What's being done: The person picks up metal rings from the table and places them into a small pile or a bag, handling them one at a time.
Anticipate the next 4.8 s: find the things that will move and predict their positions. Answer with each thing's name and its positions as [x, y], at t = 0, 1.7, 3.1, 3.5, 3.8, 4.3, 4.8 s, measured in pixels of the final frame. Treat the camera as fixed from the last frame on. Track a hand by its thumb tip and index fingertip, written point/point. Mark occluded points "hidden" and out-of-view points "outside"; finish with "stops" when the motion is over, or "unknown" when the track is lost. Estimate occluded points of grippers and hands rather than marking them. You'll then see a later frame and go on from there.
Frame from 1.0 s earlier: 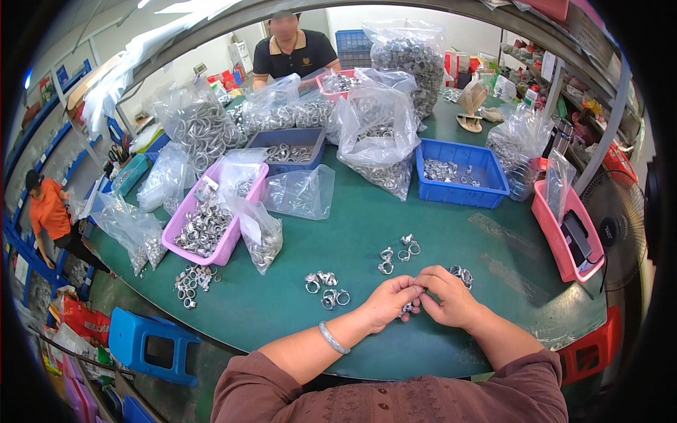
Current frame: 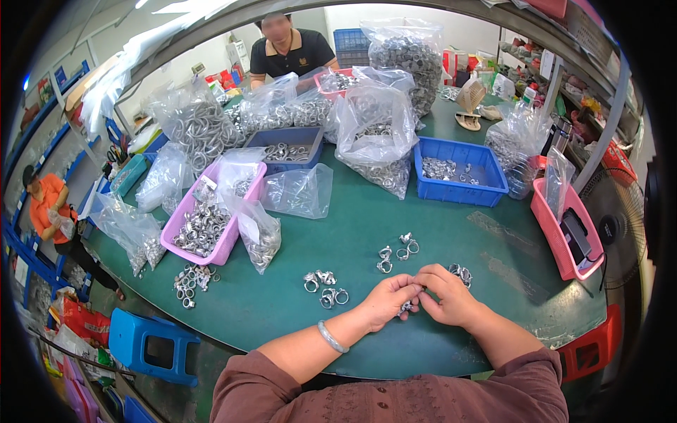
bunch of silver metal rings: [405, 307] [405, 307] [396, 295] stops
silver metal ring: [422, 289] [422, 289] [411, 272] stops
left hand: [418, 285]/[422, 289] [417, 285]/[422, 290] [399, 266]/[406, 275] [402, 268]/[411, 274] [402, 269]/[411, 274] [403, 267]/[413, 272] [405, 269]/[414, 267]
right hand: [423, 294]/[415, 280] [424, 295]/[415, 281] [417, 283]/[415, 263] stops

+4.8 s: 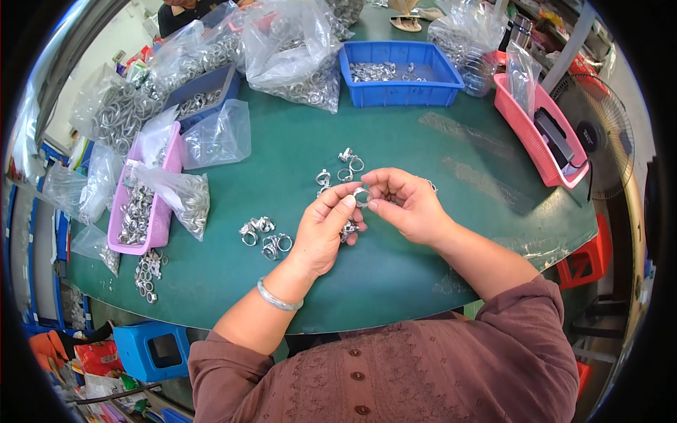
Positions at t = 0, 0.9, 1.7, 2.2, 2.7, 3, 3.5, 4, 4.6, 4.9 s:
bunch of silver metal rings: [347, 229] [320, 212] [277, 207] [254, 205] stops
silver metal ring: [361, 196] [316, 192] hidden hidden hidden hidden hidden hidden hidden hidden
silver metal ring: [323, 178] [323, 178] [323, 178] [330, 180] [351, 197] [350, 199] [305, 201] [311, 205] [320, 210] [319, 209]
silver metal ring: [346, 155] [346, 155] [346, 155] [346, 155] [346, 155] [346, 155] [346, 155] [337, 188] [328, 195] [320, 195]
left hand: [350, 195]/[361, 190] [298, 173]/[326, 184] [282, 225]/[282, 208] [320, 189]/[310, 172] [344, 210]/[343, 183] [347, 212]/[346, 184] [293, 190]/[306, 176] [321, 187]/[327, 182] [314, 189]/[327, 182] [304, 190]/[324, 176]
right hand: [372, 203]/[363, 181] [384, 175]/[378, 164] [356, 174]/[347, 161] [341, 184]/[338, 177] [359, 208]/[354, 175] [358, 211]/[354, 178] [359, 152]/[347, 142] [340, 186]/[336, 185] [347, 194]/[336, 183] [371, 168]/[361, 154]

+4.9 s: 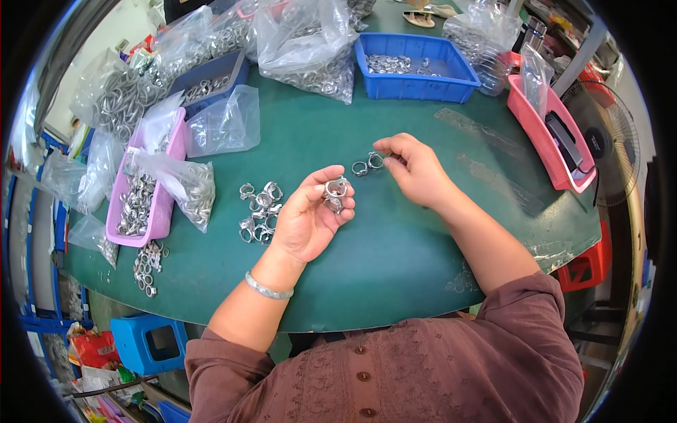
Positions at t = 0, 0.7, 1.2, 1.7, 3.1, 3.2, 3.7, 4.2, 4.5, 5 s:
silver metal ring: [376, 161] [381, 168] [385, 174] [384, 172] [385, 173] [385, 173] [386, 174] [384, 174] [385, 166] [356, 189]
left hand: [318, 182]/[340, 169] [319, 184]/[336, 168] [334, 192]/[341, 179] [331, 190]/[338, 181] [332, 188]/[341, 180] [332, 187]/[341, 180] [336, 188]/[345, 181] [337, 187]/[345, 180] [338, 189]/[348, 182] [347, 190]/[353, 188]
right hand: [386, 162]/[377, 148] [388, 168]/[383, 156] [384, 179]/[381, 166] [382, 178]/[380, 168] [384, 179]/[381, 167] [383, 178]/[381, 167] [387, 178]/[385, 168] [386, 178]/[385, 167] [384, 173]/[387, 164] [360, 195]/[356, 182]

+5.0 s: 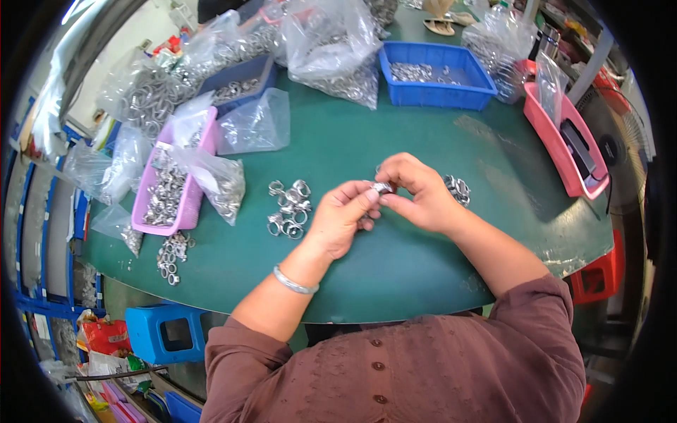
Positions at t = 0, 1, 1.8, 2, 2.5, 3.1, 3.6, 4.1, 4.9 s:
silver metal ring: [382, 188] [379, 189] [355, 190] [356, 194] hidden hidden hidden hidden hidden
silver metal ring: [379, 169] [379, 169] [379, 169] [390, 174] [383, 181] [379, 185] [337, 189] hidden hidden
left hand: [373, 190]/[378, 189] [379, 199]/[379, 179] [339, 176]/[362, 168] [342, 177]/[358, 174] [365, 188]/[372, 178] [363, 187]/[368, 188] [323, 169]/[330, 167] [360, 181]/[364, 186] [347, 178]/[361, 189]
right hand: [385, 196]/[381, 183] [390, 195]/[382, 163] [398, 179]/[388, 159] [394, 181]/[387, 171] [393, 171]/[381, 175] [389, 174]/[377, 180] [376, 202]/[362, 182] [380, 198]/[371, 154] [429, 161]/[419, 138]

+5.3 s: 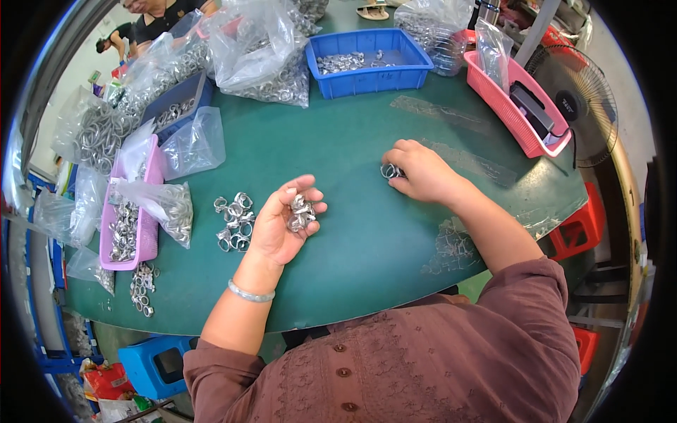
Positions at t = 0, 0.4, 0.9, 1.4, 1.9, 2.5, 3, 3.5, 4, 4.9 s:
silver metal ring: [388, 170] [374, 180] [364, 180] [361, 183] [355, 192] [338, 199] hidden hidden hidden hidden
silver metal ring: hidden hidden [383, 177] [383, 177] [383, 178] [382, 178] [389, 176] [373, 191] [366, 189] [362, 189]
left hand: [291, 184]/[304, 191] [338, 178]/[344, 181] [348, 184]/[355, 185] [355, 187]/[362, 193] [344, 182]/[364, 189] [323, 174]/[351, 184] [347, 183]/[357, 185] [371, 198]/[371, 200] [362, 193]/[367, 194] [355, 186]/[367, 193]
right hand: [395, 182]/[387, 164] [384, 181]/[376, 168] [376, 190]/[371, 174] [372, 193]/[367, 173] [372, 197]/[362, 178] [391, 185]/[386, 166] [393, 181]/[389, 163] [376, 202]/[368, 181] [375, 198]/[365, 178] [375, 190]/[371, 182]

